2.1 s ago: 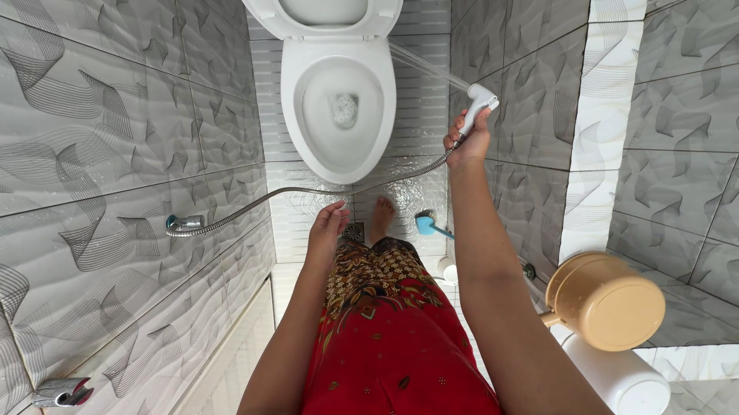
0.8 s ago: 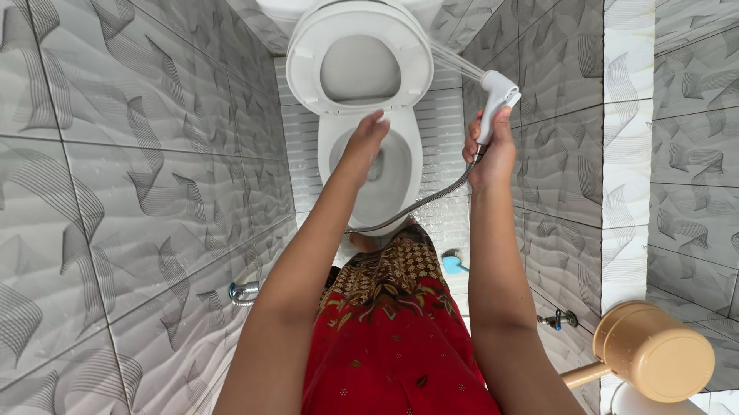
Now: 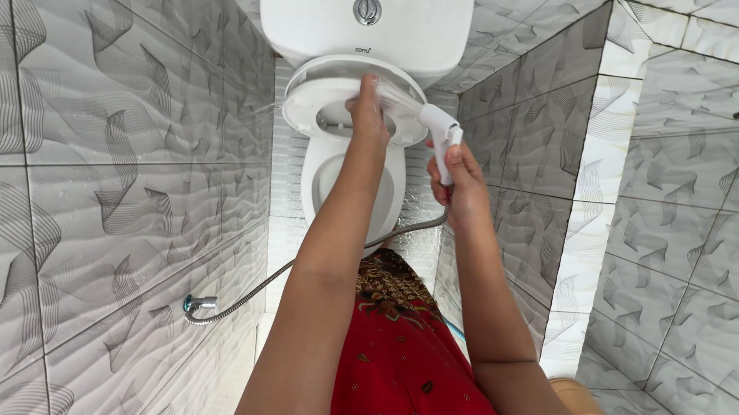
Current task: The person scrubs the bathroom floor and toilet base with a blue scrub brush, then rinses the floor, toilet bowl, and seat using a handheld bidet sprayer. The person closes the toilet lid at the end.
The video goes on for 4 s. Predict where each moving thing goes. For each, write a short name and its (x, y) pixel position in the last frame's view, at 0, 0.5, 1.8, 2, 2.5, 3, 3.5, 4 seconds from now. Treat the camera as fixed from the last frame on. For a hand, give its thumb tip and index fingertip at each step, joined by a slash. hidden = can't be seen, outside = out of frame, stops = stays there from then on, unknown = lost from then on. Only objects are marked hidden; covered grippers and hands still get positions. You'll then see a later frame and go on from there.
white handheld bidet sprayer: (442, 136) (413, 182) (355, 237) (350, 232) (346, 261) (421, 254) (384, 256) (362, 151)
white toilet seat ring: (353, 113) (352, 140) (358, 175) (357, 177) (358, 184) (356, 192) (354, 192) (351, 176)
left hand: (372, 76)/(362, 89) (336, 128)/(345, 127) (310, 203)/(317, 201) (323, 208)/(318, 205) (316, 223)/(319, 221) (327, 246)/(322, 242) (324, 249)/(322, 242) (334, 209)/(317, 187)
right hand: (461, 145)/(432, 147) (425, 188)/(408, 194) (360, 238)/(358, 250) (361, 237)/(359, 245) (351, 264)/(354, 268) (424, 260)/(419, 269) (391, 265)/(388, 270) (370, 167)/(365, 164)

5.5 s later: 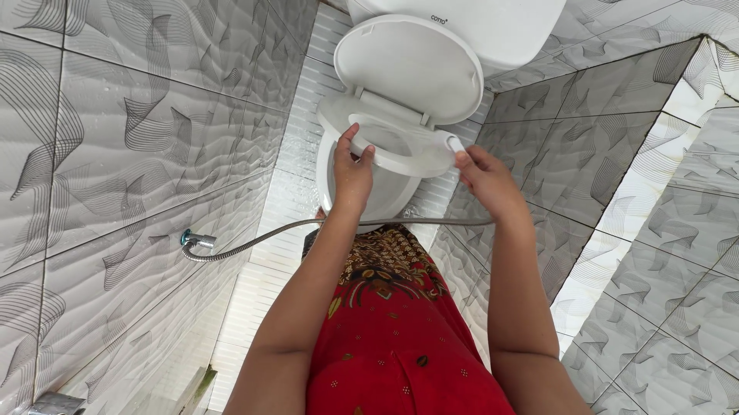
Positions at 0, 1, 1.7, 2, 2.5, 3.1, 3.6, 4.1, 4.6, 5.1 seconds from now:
white handheld bidet sprayer: (451, 145) (517, 102) (499, 173) (423, 228) (383, 259) (332, 272) (345, 212) (376, 261) (398, 222) (433, 195)
white toilet seat ring: (387, 135) (404, 88) (391, 144) (375, 170) (370, 175) (370, 174) hidden hidden hidden hidden
white toilet lid: (409, 69) (412, 53) (395, 121) (379, 147) (376, 157) (376, 158) (369, 166) stops
left hand: (373, 148)/(358, 124) (423, 45)/(418, 10) (391, 125)/(373, 108) (362, 191)/(324, 175) (338, 200)/(340, 203) (331, 206)/(341, 202) (327, 218)/(317, 195) (350, 208)/(352, 197) (368, 208)/(372, 200) (350, 212)/(355, 199)
right hand: (459, 150)/(454, 160) (531, 112)/(509, 129) (511, 178)/(492, 186) (435, 239)/(428, 245) (384, 268)/(386, 266) (332, 289)/(343, 273) (340, 218)/(352, 212) (373, 264)/(383, 254) (399, 234)/(405, 232) (434, 218)/(430, 210)

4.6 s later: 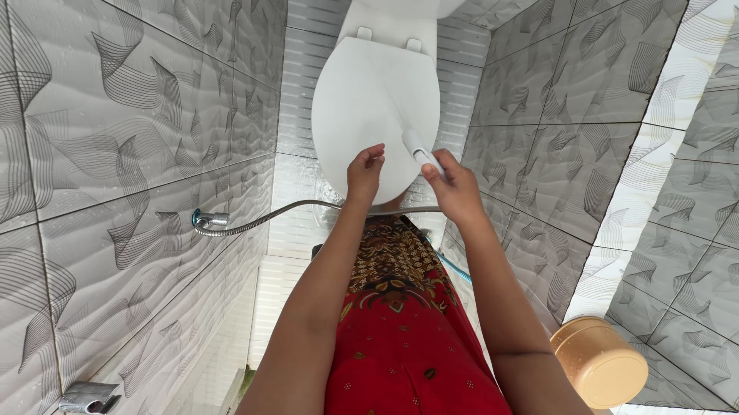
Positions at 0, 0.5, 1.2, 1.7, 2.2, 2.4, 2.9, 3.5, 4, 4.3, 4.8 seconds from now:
white handheld bidet sprayer: (420, 153) (461, 93) outside outside outside outside outside outside outside outside outside
left hand: (383, 157)/(384, 148) (366, 155)/(368, 141) (388, 95)/(387, 79) (384, 72)/(385, 59) (408, 67)/(411, 56) (408, 69)/(410, 60) (416, 75)/(419, 65) (405, 83)/(406, 73) (351, 92)/(354, 81) (304, 95)/(308, 84) (281, 105)/(285, 94)
right hand: (424, 164)/(429, 166) (468, 116)/(459, 118) outside outside outside outside outside/(601, 19) (622, 8)/(584, 32) outside outside outside

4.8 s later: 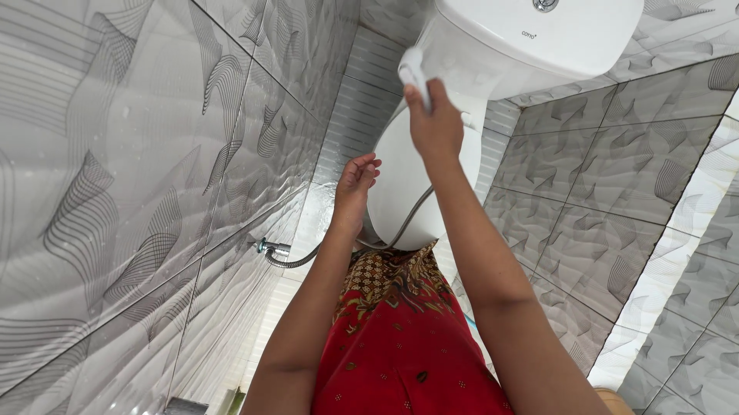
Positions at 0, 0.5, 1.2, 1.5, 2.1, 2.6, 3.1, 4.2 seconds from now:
white handheld bidet sprayer: (413, 73) (416, 144) (413, 185) (445, 185) (502, 172) (504, 197) (484, 226) (462, 313)
left hand: (372, 167)/(375, 157) (373, 177)/(376, 169) (384, 194)/(387, 186) (396, 205)/(399, 198) (436, 232)/(437, 224) (428, 241)/(430, 233) (411, 269)/(413, 259) (371, 312)/(375, 305)
right hand: (410, 83)/(425, 88) (411, 155)/(423, 159) (414, 192)/(420, 195) (442, 194)/(447, 198) (497, 182)/(497, 188) (500, 203)/(496, 209) (488, 228)/(479, 238) (464, 320)/(450, 323)

